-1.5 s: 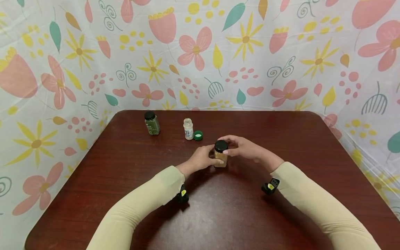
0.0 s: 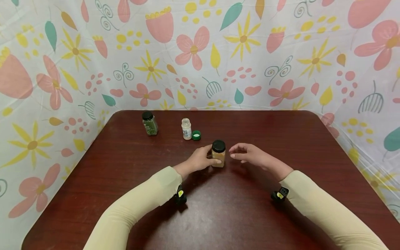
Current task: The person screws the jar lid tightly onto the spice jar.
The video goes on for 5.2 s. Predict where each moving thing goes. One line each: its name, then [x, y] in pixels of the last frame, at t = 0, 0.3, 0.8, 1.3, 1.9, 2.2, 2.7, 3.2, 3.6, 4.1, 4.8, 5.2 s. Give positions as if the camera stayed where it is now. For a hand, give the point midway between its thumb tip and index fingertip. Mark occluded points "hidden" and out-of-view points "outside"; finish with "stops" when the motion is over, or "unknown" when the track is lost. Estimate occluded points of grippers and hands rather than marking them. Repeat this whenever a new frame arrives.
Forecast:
square jar of tan spice: [219, 158] [218, 158] [213, 157] [207, 156] [198, 153] [195, 152] [187, 149] [180, 145] [177, 140] [176, 135] [175, 128] [176, 126]
black jar lid: [219, 145] [218, 145] [212, 144] [206, 143] [197, 140] [194, 139] [185, 136] [179, 133] [175, 128] [174, 123] [174, 117] [175, 115]
left hand: [226, 154] [225, 154] [220, 153] [214, 152] [205, 149] [202, 148] [194, 144] [187, 140] [184, 136] [181, 131] [181, 124] [182, 121]

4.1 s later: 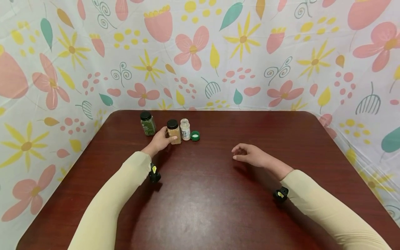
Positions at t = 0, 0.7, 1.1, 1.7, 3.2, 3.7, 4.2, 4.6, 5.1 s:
square jar of tan spice: [174, 135] [174, 128] stops
black jar lid: [173, 124] [173, 117] stops
small white spice bottle: [185, 130] [185, 130] [185, 130] [185, 130] [186, 130] [186, 132] [188, 134] [191, 139] [197, 144]
green bottle lid: [195, 136] [195, 136] [195, 136] [195, 136] [195, 136] [197, 138] [201, 139] [207, 144] [214, 148]
left hand: [180, 131] [180, 124] [181, 122] [177, 127] [192, 131] [192, 134] [195, 135] [199, 138] [204, 143]
right hand: [239, 155] [238, 154] [238, 153] [232, 148] [202, 136] [204, 138] [208, 140] [213, 144] [220, 148]

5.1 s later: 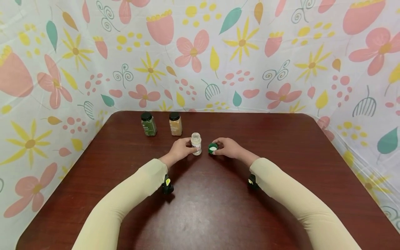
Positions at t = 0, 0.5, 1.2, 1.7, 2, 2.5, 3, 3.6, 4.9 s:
small white spice bottle: [196, 144] [201, 147] [209, 152] [215, 156] [217, 157] [219, 160] stops
green bottle lid: [213, 148] [219, 150] [226, 152] [231, 151] [233, 152] [234, 151] [232, 151] [231, 150] [226, 148]
left hand: [203, 143] [209, 148] [217, 153] [223, 157] [226, 159] [228, 162] stops
right hand: [219, 148] [225, 151] [231, 153] [237, 152] [238, 153] [240, 153] [238, 153] [236, 153] [229, 150]

